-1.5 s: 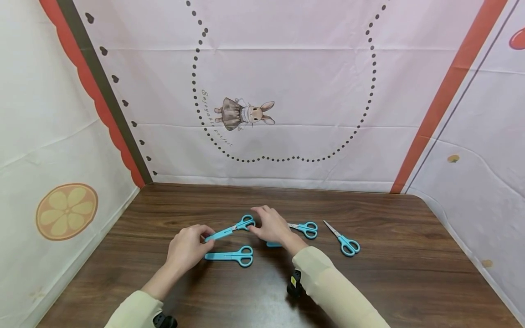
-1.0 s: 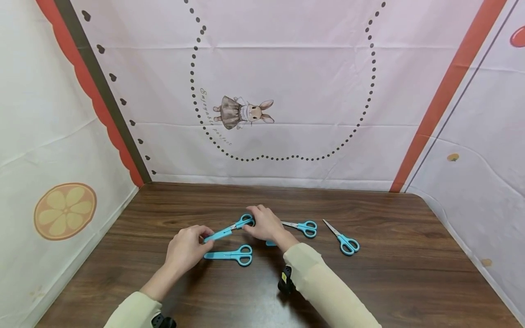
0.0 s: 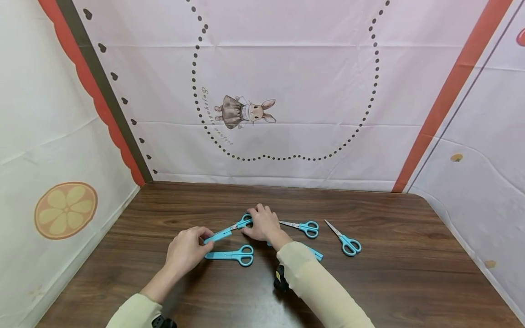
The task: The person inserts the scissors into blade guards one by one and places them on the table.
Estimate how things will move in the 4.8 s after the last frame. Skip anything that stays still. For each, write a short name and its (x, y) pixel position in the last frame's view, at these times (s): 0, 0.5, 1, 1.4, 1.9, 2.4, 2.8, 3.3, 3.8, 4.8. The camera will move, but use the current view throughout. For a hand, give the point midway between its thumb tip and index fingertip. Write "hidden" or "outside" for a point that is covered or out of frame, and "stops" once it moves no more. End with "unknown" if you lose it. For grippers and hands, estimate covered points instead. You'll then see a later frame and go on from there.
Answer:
light blue scissors: (238, 225) (238, 225) (237, 225) (238, 225) (239, 225) (241, 224) (244, 228) (251, 231) (262, 233) (280, 232)
light blue blade guard: (218, 236) (218, 235) (218, 236) (217, 235) (215, 235) (213, 233) (212, 234) (212, 235) (216, 238) (236, 239)
left hand: (208, 240) (209, 240) (208, 241) (207, 240) (205, 239) (203, 239) (203, 238) (202, 240) (206, 243) (226, 243)
right hand: (241, 220) (241, 221) (241, 221) (243, 221) (245, 220) (247, 220) (248, 223) (257, 227) (268, 229) (286, 229)

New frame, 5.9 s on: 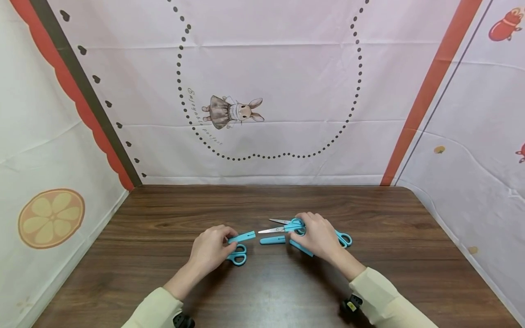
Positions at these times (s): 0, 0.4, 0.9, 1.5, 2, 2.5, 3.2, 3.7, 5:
light blue blade guard: (242, 238) (246, 237) (249, 236) (256, 236) (260, 236) (263, 235) stops
left hand: (233, 242) (237, 242) (240, 240) (247, 239) (252, 239) (255, 238) stops

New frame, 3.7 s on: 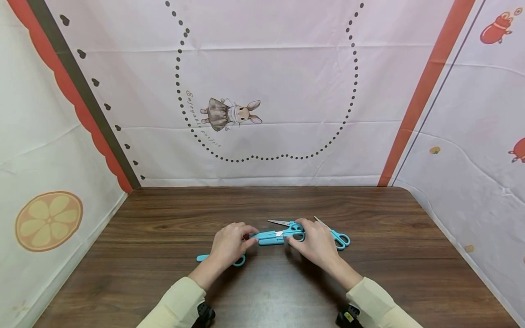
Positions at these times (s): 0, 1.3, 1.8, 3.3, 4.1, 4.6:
light blue scissors: (284, 233) (283, 232) (283, 232) (281, 230) (278, 229) (273, 229)
right hand: (289, 230) (287, 229) (287, 229) (282, 226) (279, 226) (274, 229)

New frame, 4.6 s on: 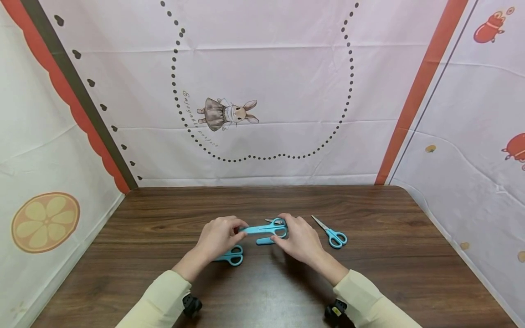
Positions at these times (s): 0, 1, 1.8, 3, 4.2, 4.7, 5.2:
light blue scissors: (270, 229) (257, 231) (250, 230) (244, 230) (241, 227) (240, 226) (237, 226)
light blue blade guard: (254, 230) (243, 231) (235, 233) (230, 232) (227, 229) stops
left hand: (244, 232) (231, 234) (223, 237) (216, 237) (215, 233) (215, 231) (211, 231)
right hand: (272, 228) (261, 230) (252, 229) (246, 229) (244, 226) (243, 225) (240, 225)

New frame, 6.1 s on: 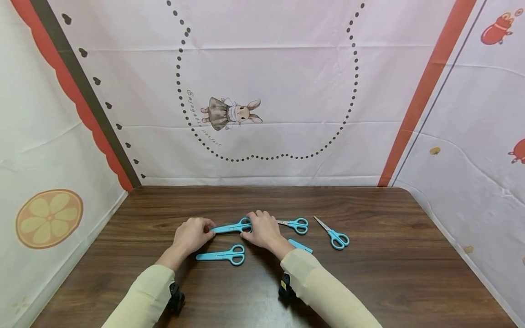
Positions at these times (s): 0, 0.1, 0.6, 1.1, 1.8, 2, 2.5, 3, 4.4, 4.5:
left hand: (211, 232) (210, 232) (210, 234) (210, 234) (209, 235) (207, 235) (206, 231) (210, 230) (238, 233) (240, 234)
right hand: (240, 225) (240, 225) (240, 227) (240, 228) (241, 225) (242, 224) (249, 221) (256, 221) (279, 226) (281, 225)

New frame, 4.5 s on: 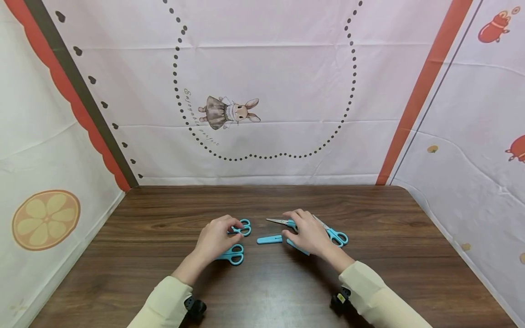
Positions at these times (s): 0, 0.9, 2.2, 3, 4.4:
left hand: (239, 233) (253, 236) (263, 241) stops
right hand: (280, 224) (288, 222) (294, 221) stops

